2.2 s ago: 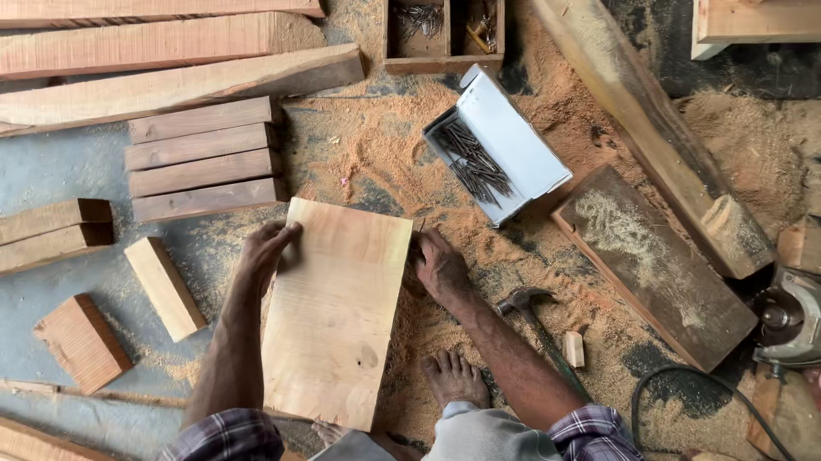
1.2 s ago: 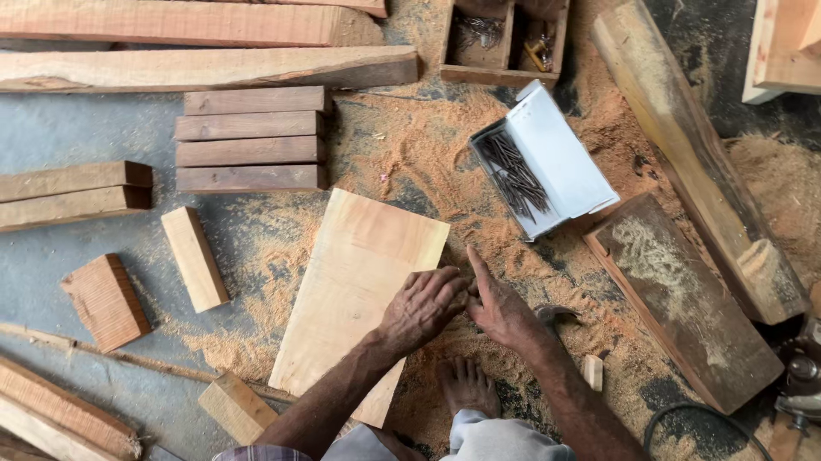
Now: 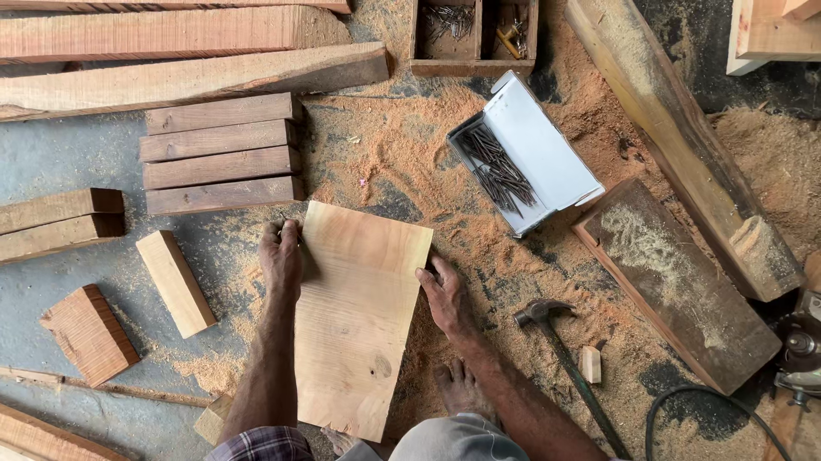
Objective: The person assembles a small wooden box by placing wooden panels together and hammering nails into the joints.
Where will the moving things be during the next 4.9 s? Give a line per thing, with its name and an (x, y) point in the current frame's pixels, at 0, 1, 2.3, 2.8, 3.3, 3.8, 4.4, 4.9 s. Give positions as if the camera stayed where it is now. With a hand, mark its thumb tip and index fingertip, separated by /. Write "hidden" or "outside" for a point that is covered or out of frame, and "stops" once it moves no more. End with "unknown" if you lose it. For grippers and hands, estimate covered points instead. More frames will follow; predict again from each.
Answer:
pale wooden panel with end block: (359, 318) (354, 315) (358, 317) (356, 316) (352, 318) (339, 318) (341, 322) (359, 324)
claw hammer: (564, 359) (561, 351) (497, 417) (621, 447) (497, 398) (429, 362) (396, 322) (455, 340)
steel nail: hidden (387, 253) (399, 297) stops
left hand: (290, 223)/(295, 224) (417, 239)/(417, 229) (423, 270)/(373, 215) (428, 269)/(375, 213) (419, 270)/(370, 217) (415, 268)/(360, 211) (408, 266)/(354, 215) (376, 253)/(340, 210)
right hand: (419, 272)/(422, 258) (574, 379)/(583, 361) (526, 355)/(532, 337) (515, 303)/(519, 272) (501, 329)/(481, 299) (465, 301)/(450, 259) (453, 282)/(444, 239) (511, 295)/(504, 256)

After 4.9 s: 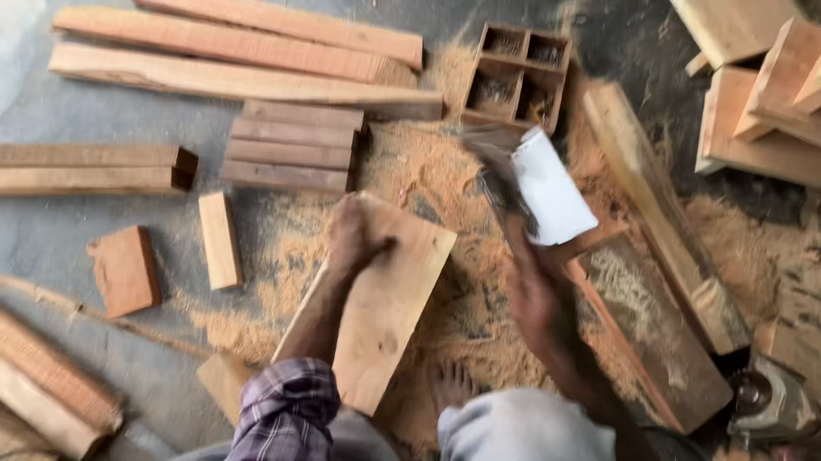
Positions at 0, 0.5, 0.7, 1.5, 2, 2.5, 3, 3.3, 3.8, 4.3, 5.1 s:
pale wooden panel with end block: (372, 302) (386, 297) (392, 292) (398, 295) (403, 293) (407, 283) (411, 293) (409, 292) (417, 296) (420, 293) (416, 289)
claw hammer: (508, 199) (543, 209) (482, 261) (581, 257) (507, 256) (487, 255) (490, 252) (561, 216) (567, 252) (518, 244) (602, 175)
left hand: (403, 246)/(382, 206) (385, 228)/(354, 205) (397, 227)/(368, 205) (391, 224)/(364, 206) (397, 220)/(373, 205) (403, 216)/(377, 199) (408, 223)/(382, 206) (391, 228)/(372, 210) (397, 231)/(377, 219) (403, 228)/(382, 214) (399, 225)/(376, 208)
right hand: (521, 269)/(523, 230) (535, 296)/(543, 262) (518, 306)/(514, 284) (564, 284)/(598, 253) (519, 278)/(523, 239) (500, 301)/(499, 264) (496, 296)/(504, 260) (542, 303)/(554, 265) (544, 294)/(544, 259) (537, 300)/(553, 264) (535, 280)/(546, 243)

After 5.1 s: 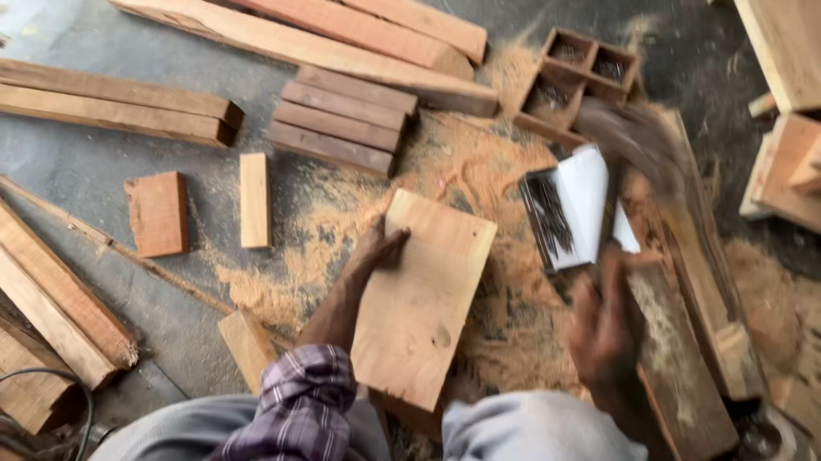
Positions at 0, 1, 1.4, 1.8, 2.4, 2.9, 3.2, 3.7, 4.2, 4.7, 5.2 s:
pale wooden panel with end block: (418, 297) (417, 300) (411, 282) (404, 297) (360, 243) (363, 222) (364, 224) (368, 226) (364, 225) (363, 226) (370, 224)
claw hammer: (613, 199) (572, 246) (536, 208) (508, 293) (532, 293) stops
left hand: (406, 233)/(383, 214) (401, 233)/(376, 218) (390, 219)/(368, 213) (413, 215)/(399, 192) (399, 266)/(448, 252) (418, 238)/(454, 217) (419, 243)/(454, 217) (418, 251)/(454, 228) (412, 247)/(451, 227) (412, 248)/(451, 227) (411, 249)/(454, 233)
right hand: (543, 294)/(556, 259) (552, 289)/(570, 255) (523, 272)/(537, 240) (506, 331)/(518, 309) (598, 123)/(601, 128) (559, 144)/(558, 152) (561, 225)/(563, 227) (562, 230)/(572, 230) (581, 230)/(587, 229) (557, 237)/(564, 238) (571, 219)/(573, 218)

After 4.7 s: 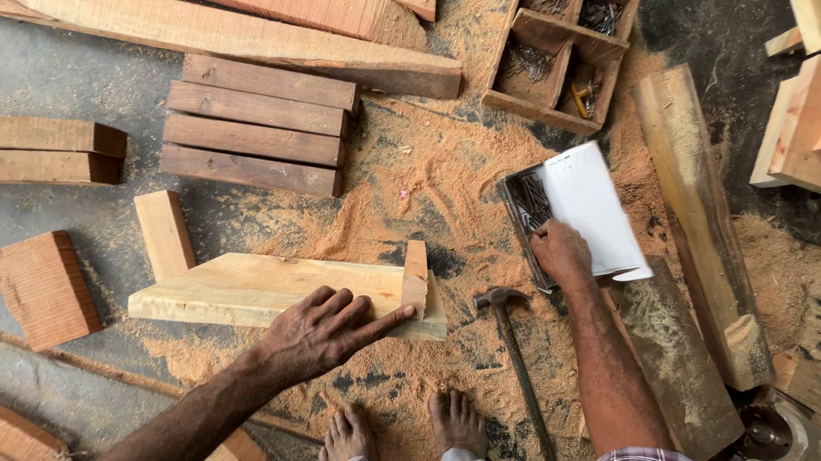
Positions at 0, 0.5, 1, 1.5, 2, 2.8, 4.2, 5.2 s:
pale wooden panel with end block: (293, 295) (302, 286) (308, 291) (299, 294) (302, 289) (368, 301) (393, 311) (400, 305)
claw hammer: (516, 356) (516, 356) (516, 356) (516, 356) (516, 356) (516, 356) (517, 312) (394, 234)
steel nail: hidden (555, 230) (535, 287) (524, 269) (451, 272) (455, 296) (328, 239) (333, 240)
left hand: (360, 330)/(407, 311) (359, 327)/(411, 315) (370, 320)/(417, 309) (384, 337)/(408, 304) (385, 335)/(414, 297) (339, 208)/(335, 185) (359, 207)/(360, 200) (369, 202)/(367, 194)
right hand: (533, 240)/(541, 238) (552, 233)/(554, 229) (541, 245)/(538, 228) (535, 257)/(531, 248) (484, 265)/(473, 252) (482, 272)/(480, 264) (528, 350)/(538, 316) (453, 272)/(434, 232)

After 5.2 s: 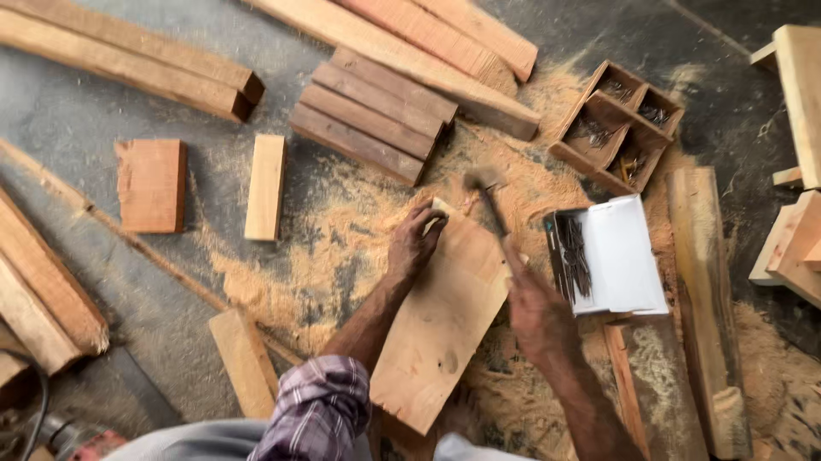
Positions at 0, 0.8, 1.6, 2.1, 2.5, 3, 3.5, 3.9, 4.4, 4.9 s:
pale wooden panel with end block: (439, 316) (450, 312) (439, 327) (443, 325) (445, 319) (446, 323) (450, 330) (445, 322) (449, 325) (444, 331)
claw hammer: (496, 220) (484, 252) (726, 293) (749, 310) (629, 227) (641, 293) (627, 298) (742, 280) (682, 313) (535, 281)
steel nail: (441, 218) hidden (449, 240) stops
left hand: (441, 221)/(440, 214) (431, 225)/(429, 220) (419, 237)/(418, 234) (424, 234)/(425, 230) (423, 229)/(423, 225) (426, 228)/(426, 223) (438, 245)/(429, 224) (437, 246)/(427, 225) (439, 245)/(430, 226) (433, 252)/(424, 227)
right hand: (511, 282)/(509, 242) (495, 291)/(503, 248) (568, 300)/(574, 286) (543, 286)/(551, 270) (562, 300)/(593, 258) (536, 309)/(552, 269) (504, 307)/(506, 267) (573, 310)/(608, 268) (514, 302)/(526, 270) (540, 316)/(555, 301)

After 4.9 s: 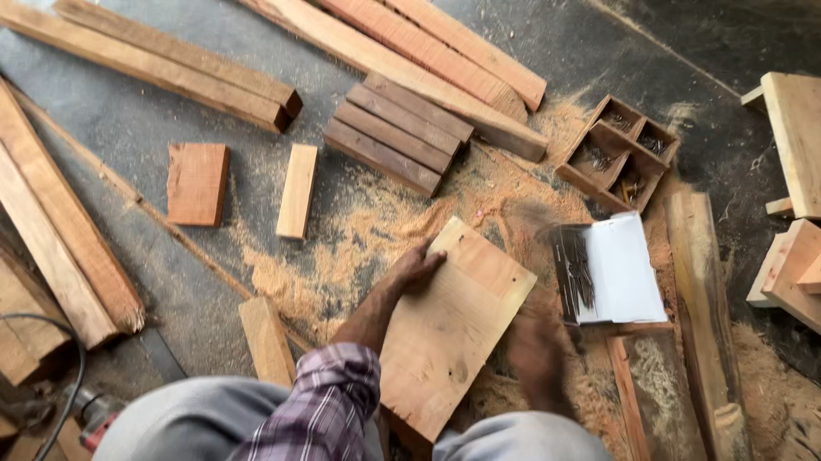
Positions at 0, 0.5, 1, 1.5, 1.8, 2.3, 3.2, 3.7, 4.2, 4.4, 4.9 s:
pale wooden panel with end block: (449, 328) (450, 322) (447, 328) (444, 343) (450, 322) (449, 316) (458, 311) (453, 310) (448, 326) (449, 320) (445, 314)
claw hammer: (536, 256) (487, 263) (492, 260) (483, 263) (564, 265) (512, 278) (513, 256) (481, 251) (477, 260) (532, 201) (599, 180)
right hand: (541, 308)/(556, 295) (512, 316)/(531, 280) (500, 313)/(500, 274) (499, 298)/(505, 268) (527, 304)/(540, 272) (511, 302)/(520, 268) (502, 300)/(513, 264) (498, 309)/(494, 266) (491, 311)/(495, 272) (530, 289)/(542, 251) (569, 277)/(574, 244)

